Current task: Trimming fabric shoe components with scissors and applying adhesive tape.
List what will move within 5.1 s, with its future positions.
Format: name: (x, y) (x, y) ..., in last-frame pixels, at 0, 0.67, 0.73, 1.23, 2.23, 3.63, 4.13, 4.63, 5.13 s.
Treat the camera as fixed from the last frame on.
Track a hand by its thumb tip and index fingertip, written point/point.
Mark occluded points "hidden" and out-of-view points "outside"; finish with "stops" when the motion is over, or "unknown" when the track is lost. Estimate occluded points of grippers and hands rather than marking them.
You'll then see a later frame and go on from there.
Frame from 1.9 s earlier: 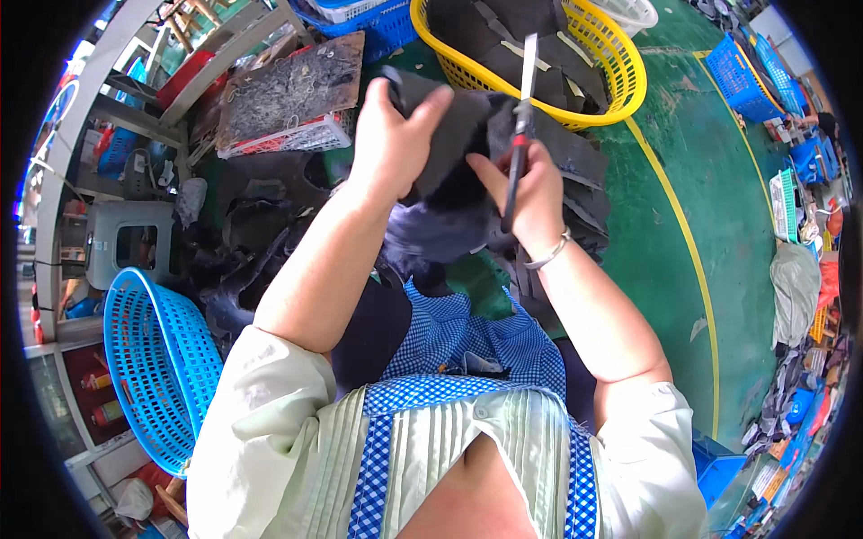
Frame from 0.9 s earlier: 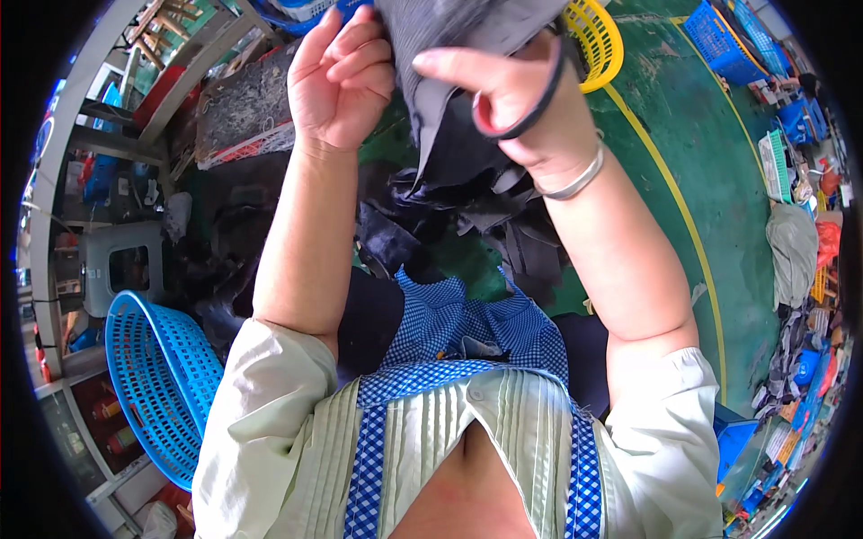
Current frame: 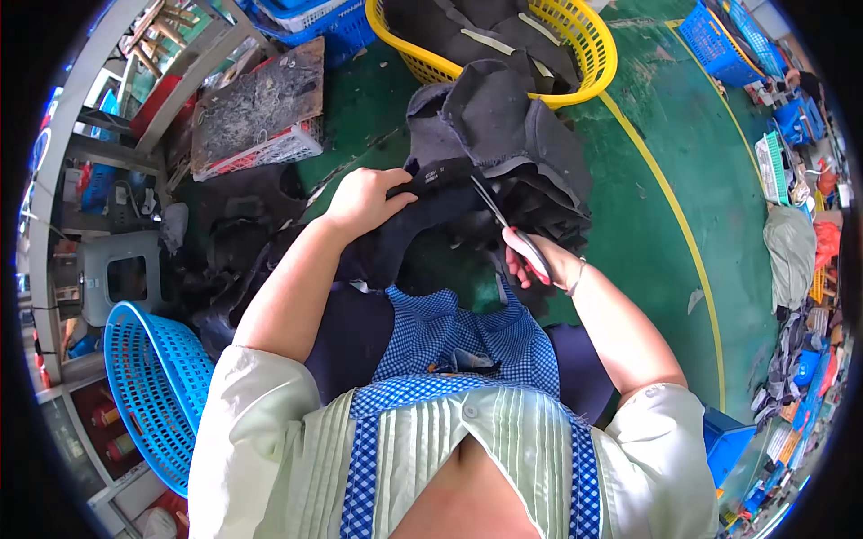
red and black handled scissors: (510, 232) (480, 197) (471, 190) (626, 60) (463, 209) (610, 66) (502, 211) (458, 150) outside
gray fur-lined fabric shoe piece: (398, 222) (397, 212) (396, 214) (510, 38) (486, 117) hidden hidden hidden hidden
gray fur-lined fabric shoe piece: hidden hidden hidden hidden (395, 237) (501, 44) (481, 106) (481, 106) hidden
gray fur-lined fabric shoe piece: hidden hidden hidden hidden hidden (453, 184) (409, 208) (394, 207) (508, 34)
left hand: (411, 198)/(407, 178) (394, 202)/(389, 187) (400, 209)/(392, 200) (403, 214)/(399, 183) (422, 173)/(406, 131) (437, 197)/(438, 147) (406, 203)/(417, 159) (422, 181)/(403, 151) (411, 206)/(411, 167)
right hand: (511, 228)/(514, 264) (468, 200)/(484, 235) (454, 187)/(454, 228) (565, 38)/(572, 26) (448, 218)/(469, 240) (582, 38)/(589, 36) (496, 212)/(507, 242) (433, 154)/(431, 184) outside

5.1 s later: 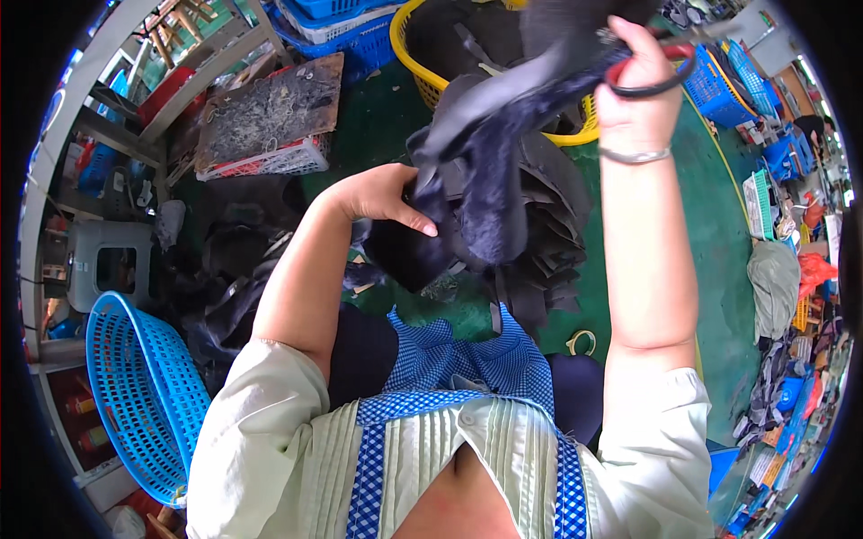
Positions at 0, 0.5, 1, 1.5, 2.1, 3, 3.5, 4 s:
red and black handled scissors: (667, 57) (654, 147) (611, 231) (498, 206) (649, 79) (480, 219) (536, 145) (669, 72)
gray fur-lined fabric shoe piece: (539, 81) (545, 103) (504, 137) (504, 137) hidden hidden hidden hidden
gray fur-lined fabric shoe piece: hidden hidden (418, 220) (412, 237) (521, 66) (513, 151) (513, 151) hidden
gray fur-lined fabric shoe piece: hidden hidden hidden hidden hidden (423, 247) (479, 129) (541, 93)
left hand: (431, 231)/(430, 194) (328, 88)/(314, 71) (425, 188)/(420, 173) (423, 196)/(422, 178) (419, 234)/(415, 208) (444, 207)/(422, 194) (350, 174)/(401, 151) (299, 199)/(305, 174)
right hand: (624, 31)/(632, 15) (630, 135)/(639, 105) (599, 212)/(594, 225) (494, 196)/(486, 234) (587, 76)/(593, 47) (475, 213)/(477, 254) (469, 141)/(472, 116) (633, 74)/(635, 73)

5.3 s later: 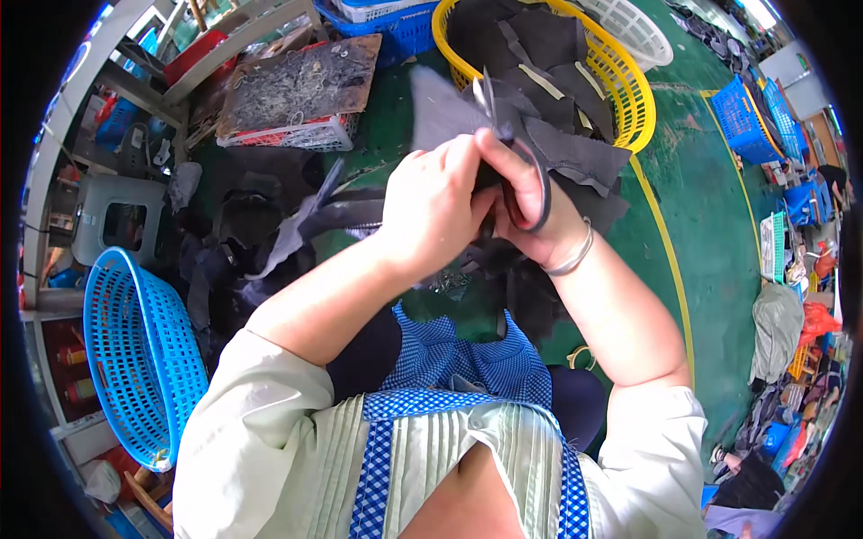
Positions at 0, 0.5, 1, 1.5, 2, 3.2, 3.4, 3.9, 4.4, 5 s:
red and black handled scissors: (504, 146) (669, 51) (650, 241) (513, 217) (491, 215) (628, 235) (526, 260) (478, 203) (652, 49) (551, 242)
gray fur-lined fabric shoe piece: hidden hidden (429, 200) (391, 205) (383, 207) (517, 149) (517, 149) (517, 149) (517, 149) hidden
gray fur-lined fabric shoe piece: hidden hidden hidden hidden hidden (416, 230) (413, 226) (421, 226) (453, 66) (515, 147)
left hand: (493, 188)/(475, 164) (358, 127)/(303, 71) (415, 193)/(415, 168) (382, 176)/(388, 161) (375, 182)/(378, 163) (429, 200)/(416, 172) (426, 198)/(413, 174) (426, 199)/(411, 176) (379, 163)/(362, 140) (423, 187)/(412, 174)
right hand: (487, 133)/(458, 164) outside (637, 222)/(628, 235) (536, 192)/(503, 256) (502, 187)/(485, 243) (613, 216)/(605, 232) (533, 260)/(519, 284) (468, 196)/(457, 233) outside (561, 238)/(536, 269)

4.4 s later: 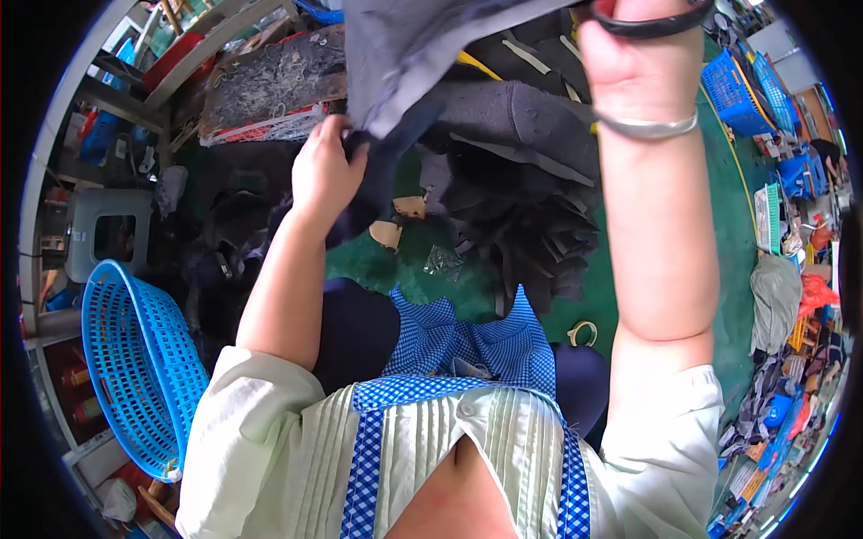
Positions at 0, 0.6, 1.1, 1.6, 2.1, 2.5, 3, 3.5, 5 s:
red and black handled scissors: (647, 16) (548, 218) (478, 187) (473, 120) (534, 314) (529, 304) (469, 193) (490, 315) (516, 355)
gray fur-lined fabric shoe piece: (438, 40) (507, 123) (507, 123) (507, 123) hidden hidden hidden hidden hidden
gray fur-lined fabric shoe piece: hidden (390, 220) (390, 220) (378, 62) (525, 128) (545, 114) (522, 130) (522, 130) (539, 225)
gray fur-lined fabric shoe piece: hidden hidden hidden hidden (477, 267) (458, 275) (350, 158) (319, 195) (319, 195)
left hand: (367, 146)/(348, 124) (414, 168)/(401, 156) (407, 165)/(390, 157) (405, 180)/(391, 138) (525, 128)/(505, 77) (527, 79)/(506, 56) (339, 244)/(332, 168) (302, 131)/(276, 114) (533, 247)/(504, 255)
right hand: outside (559, 213)/(535, 246) (471, 181)/(476, 222) (404, 110)/(398, 109) (499, 323)/(505, 296) (501, 333)/(505, 307) (427, 234)/(416, 204) (496, 332)/(507, 320) (565, 236)/(557, 204)

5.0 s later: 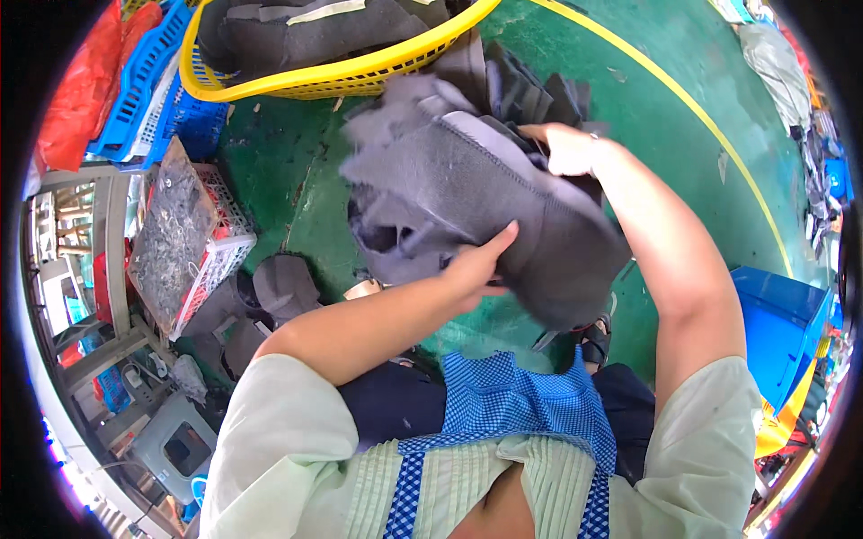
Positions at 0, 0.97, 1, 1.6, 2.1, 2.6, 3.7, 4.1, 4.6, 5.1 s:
roll of cream tape: hidden hidden hidden hidden (691, 245) (613, 212) (637, 233) (590, 220) (572, 212) (603, 178)
gray fur-lined fabric shoe piece: hidden hidden hidden (561, 235) (554, 239) (564, 240) (560, 253) (560, 253) (562, 258) (580, 254)
left hand: (509, 222)/(488, 238) (523, 251)/(501, 197) (524, 252)/(503, 198) (537, 291)/(558, 251) (539, 296)/(552, 255) (573, 290)/(575, 272) (567, 292)/(566, 299) (520, 274)/(507, 283) (542, 305)/(537, 265) (532, 303)/(536, 265)
right hand: (540, 167)/(504, 134) (555, 177)/(543, 144) (583, 169)/(581, 139) (624, 261)/(633, 247) (675, 250)/(678, 249) (604, 241)/(609, 237) (628, 218)/(599, 196) (560, 234)/(567, 225) (558, 246)/(562, 236) (598, 218)/(598, 203)

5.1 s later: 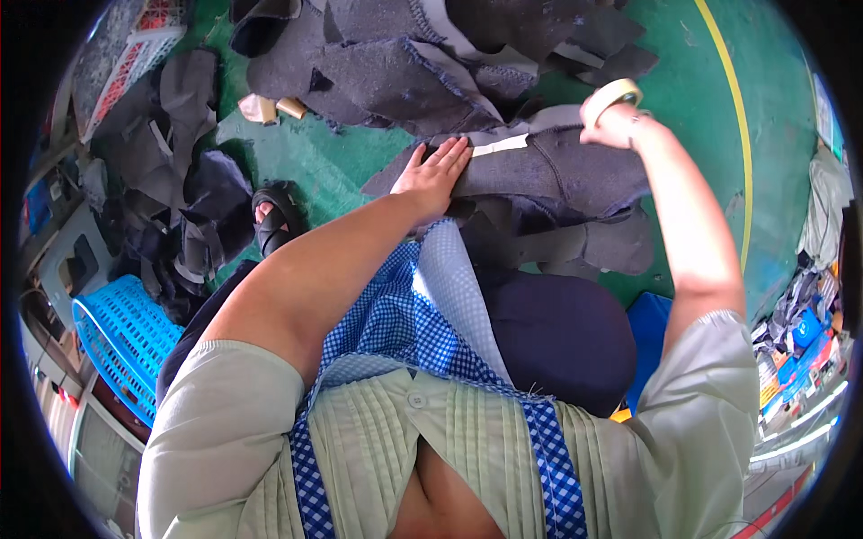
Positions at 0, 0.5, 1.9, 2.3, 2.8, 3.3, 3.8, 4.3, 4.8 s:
roll of cream tape: (611, 101) (738, 247) (596, 206) (594, 189) (608, 231) (610, 227) (583, 173) (708, 280) (605, 212)
gray fur-lined fabric shoe piece: (533, 164) (640, 113) (699, 144) stops
gray fur-lined fabric shoe piece: hidden hidden (540, 180) (526, 176) (563, 189) (563, 189) (547, 188) (683, 173) (680, 174)
left hand: (444, 187)/(471, 146) (499, 146)/(534, 85) (464, 165)/(466, 144) (458, 141)/(449, 121) (578, 220)/(564, 228) (519, 175)/(499, 169) (473, 203)/(516, 173) (544, 251)/(580, 231) (467, 202)/(482, 184)
right hand: (577, 138)/(588, 123) (719, 181)/(725, 162) (557, 195)/(581, 180) (540, 172)/(567, 161) (535, 257)/(591, 153) (570, 198)/(582, 197) (544, 177)/(557, 174) (698, 228)/(708, 228) (548, 194)/(573, 180)

